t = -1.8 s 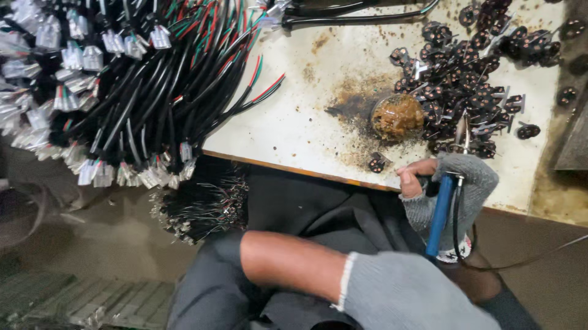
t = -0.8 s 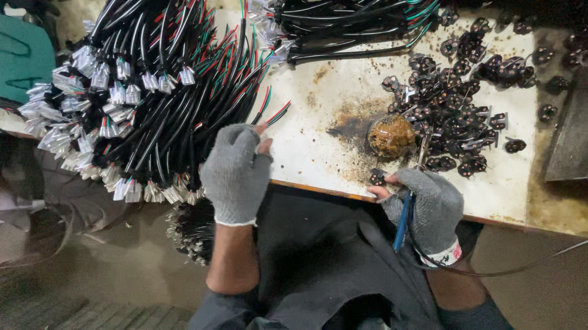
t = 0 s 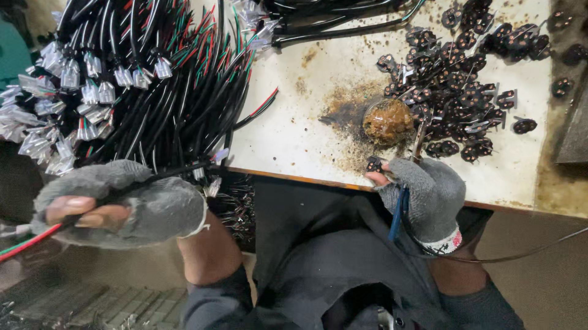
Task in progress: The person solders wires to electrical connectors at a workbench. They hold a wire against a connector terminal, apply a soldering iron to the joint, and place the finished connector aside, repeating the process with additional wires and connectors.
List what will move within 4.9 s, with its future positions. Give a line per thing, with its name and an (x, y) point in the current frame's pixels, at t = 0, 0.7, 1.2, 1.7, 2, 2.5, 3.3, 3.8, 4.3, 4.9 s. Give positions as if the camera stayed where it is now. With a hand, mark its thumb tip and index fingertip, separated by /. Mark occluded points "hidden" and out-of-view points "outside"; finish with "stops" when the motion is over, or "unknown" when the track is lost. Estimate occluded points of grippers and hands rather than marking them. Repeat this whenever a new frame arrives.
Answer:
blue-handled soldering iron: (407, 183) (443, 201) (447, 198) (453, 203) (454, 201) (452, 203) (452, 202) (451, 202) (450, 203) (426, 180)
black cable with coloured wires and white plug: (124, 191) (366, 202) (378, 198) (378, 199) (376, 196) (376, 199) (370, 198) (368, 199) (368, 202) (345, 144)
left hand: (115, 200)/(128, 180) (357, 206)/(357, 208) (383, 207)/(380, 197) (361, 203)/(377, 194) (363, 205)/(377, 195) (379, 203)/(376, 193) (383, 203)/(378, 195) (384, 205)/(377, 197) (383, 208)/(375, 199) (367, 143)/(355, 144)
right hand: (369, 176)/(391, 165) (415, 191)/(391, 190) (388, 203)/(401, 195) (395, 204)/(403, 195) (401, 205)/(403, 192) (407, 201)/(404, 197) (394, 203)/(406, 196) (396, 210)/(402, 201) (391, 202)/(405, 193) (388, 164)/(411, 162)

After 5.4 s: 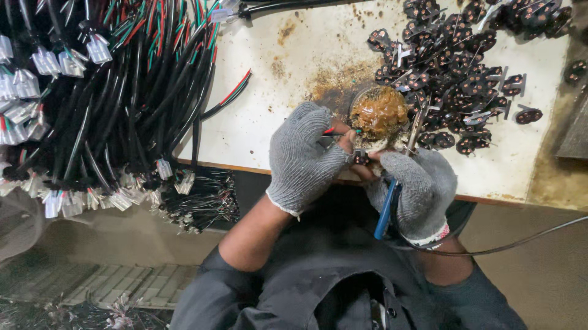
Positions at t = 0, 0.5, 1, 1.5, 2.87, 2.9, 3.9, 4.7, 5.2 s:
blue-handled soldering iron: (398, 179) (401, 182) (412, 219) (405, 226) (403, 229) (403, 229) (411, 218) (418, 181) (421, 191)
black cable with coloured wires and white plug: (331, 133) (335, 173) (346, 173) (351, 172) (352, 170) (353, 170) (353, 168) (352, 169) (349, 178)
small dark wire snips: hidden hidden hidden hidden hidden hidden hidden (385, 176) (390, 187)
left hand: (353, 137)/(339, 135) (343, 177)/(338, 170) (354, 183)/(351, 171) (354, 180)/(344, 167) (356, 177)/(346, 165) (356, 177)/(346, 165) (351, 178)/(351, 161) (357, 178)/(346, 165) (354, 190)/(349, 169)
right hand: (356, 165)/(380, 159) (357, 175)/(373, 156) (382, 218)/(395, 186) (384, 212)/(384, 196) (386, 212)/(380, 203) (386, 212)/(380, 202) (387, 203)/(390, 190) (359, 170)/(382, 154) (372, 186)/(404, 177)

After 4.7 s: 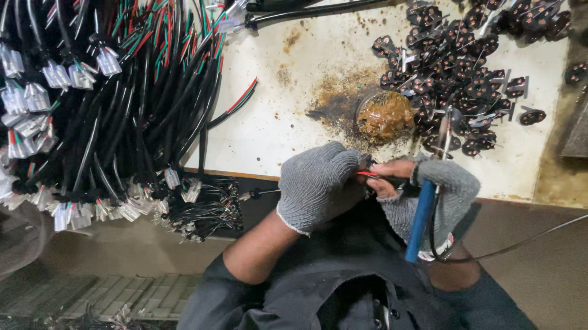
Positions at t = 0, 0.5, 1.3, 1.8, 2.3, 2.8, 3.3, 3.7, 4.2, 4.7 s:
blue-handled soldering iron: (429, 186) (431, 196) (446, 199) (445, 208) (448, 193) (459, 185) (459, 187) (447, 197) (424, 205) (422, 196)
black cable with coloured wires and white plug: (361, 174) (358, 183) (365, 199) (361, 204) (339, 134) (348, 134) (348, 137) (353, 200) (377, 214) (365, 183)
round black connector: (366, 162) (376, 170) (390, 184) (367, 169) (344, 93) (350, 95) (353, 101) (377, 168) (376, 172) (376, 175)
small dark wire snips: (395, 182) (400, 192) hidden hidden (405, 188) (412, 182) (413, 182) hidden hidden hidden
left hand: (365, 183)/(354, 171) (364, 196)/(359, 175) (364, 208)/(372, 194) (377, 214)/(367, 207) (356, 142)/(346, 136) (368, 139)/(356, 134) (371, 140)/(358, 136) (369, 219)/(361, 209) (366, 242)/(359, 223) (368, 185)/(358, 181)
right hand: (369, 176)/(391, 160) (381, 191)/(414, 181) (383, 207)/(393, 197) (380, 211)/(383, 199) (396, 188)/(407, 188) (401, 180)/(458, 174) (400, 183)/(461, 179) (384, 190)/(400, 165) (391, 197)/(396, 192) (383, 186)/(388, 174)

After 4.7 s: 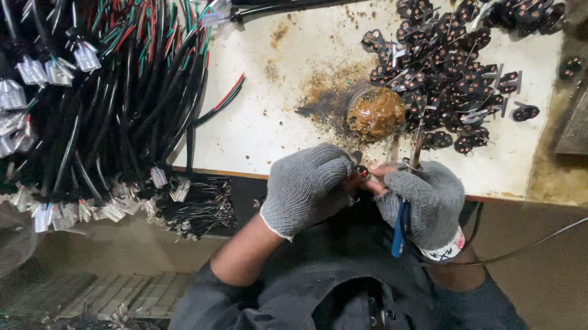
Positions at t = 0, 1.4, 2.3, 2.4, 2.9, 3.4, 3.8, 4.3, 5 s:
blue-handled soldering iron: (407, 192) (406, 231) (413, 236) (413, 235) (402, 236) (406, 238) (435, 204) (414, 190) (405, 192)
left hand: (354, 181)/(343, 178) (355, 190)/(350, 172) (356, 186)/(354, 165) (355, 185)/(356, 162) (356, 194)/(355, 169) (356, 195)/(356, 165) (356, 190)/(355, 166) (359, 192)/(353, 168) (356, 179)/(354, 168)
right hand: (370, 182)/(374, 170) (386, 215)/(384, 203) (392, 223)/(388, 204) (392, 224)/(388, 208) (382, 223)/(383, 214) (380, 221)/(381, 207) (407, 207)/(412, 184) (376, 182)/(374, 171) (377, 178)/(375, 174)

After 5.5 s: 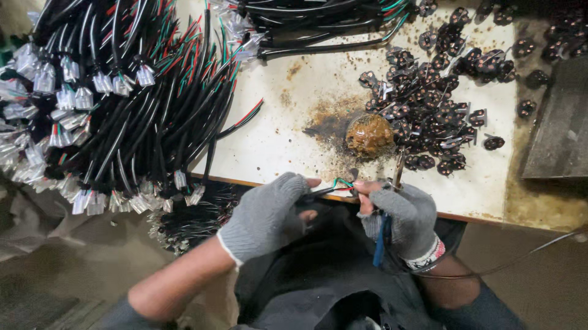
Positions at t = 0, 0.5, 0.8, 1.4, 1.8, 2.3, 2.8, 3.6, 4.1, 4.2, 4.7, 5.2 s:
blue-handled soldering iron: (389, 209) (438, 209) (483, 215) (456, 195) (457, 205) (411, 211) (427, 208) (421, 202) (400, 199) (398, 198) (398, 200) (428, 213)
black cable with coloured wires and white plug: hidden hidden hidden hidden hidden hidden hidden hidden (208, 135) (209, 133) (89, 185) (343, 210)
round black connector: hidden hidden hidden hidden (407, 178) (359, 196) (361, 204) (362, 181) stops
small dark wire snips: hidden (406, 197) hidden hidden hidden hidden hidden hidden hidden hidden hidden (384, 214)
right hand: (363, 195)/(361, 188) (402, 196)/(429, 185) (437, 184)/(455, 188) (419, 171)/(430, 173) (403, 178)/(414, 177) (375, 201)/(387, 199) (367, 205)/(382, 196) (377, 192)/(395, 186) (361, 190)/(376, 182) (359, 192)/(375, 182) (357, 192)/(374, 187) (376, 221)/(384, 207)

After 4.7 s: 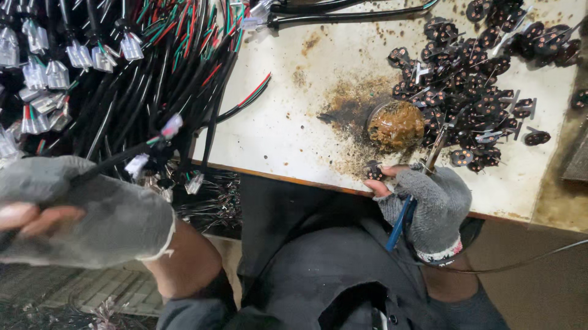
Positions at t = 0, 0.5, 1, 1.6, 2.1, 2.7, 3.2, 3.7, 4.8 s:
blue-handled soldering iron: (413, 192) (446, 209) (433, 214) (433, 212) (441, 208) (454, 199) (458, 202) (454, 208) (418, 203)
black cable with coloured wires and white plug: (78, 179) (354, 201) (368, 209) (369, 201) (363, 195) (366, 199) (367, 199) (336, 179) (356, 191)
left hand: (58, 188)/(77, 167) (337, 213)/(338, 210) (357, 239)/(364, 202) (369, 209)/(372, 199) (374, 203)/(365, 197) (372, 214)/(371, 197) (384, 210)/(376, 198) (360, 174)/(346, 174) (367, 197)/(360, 188)
right hand: (370, 182)/(389, 178) (390, 215)/(398, 199) (380, 217)/(388, 209) (387, 216)/(415, 199) (390, 204)/(422, 195) (393, 201)/(401, 195) (399, 203)/(456, 187) (405, 195)/(436, 187) (377, 199)/(394, 185)

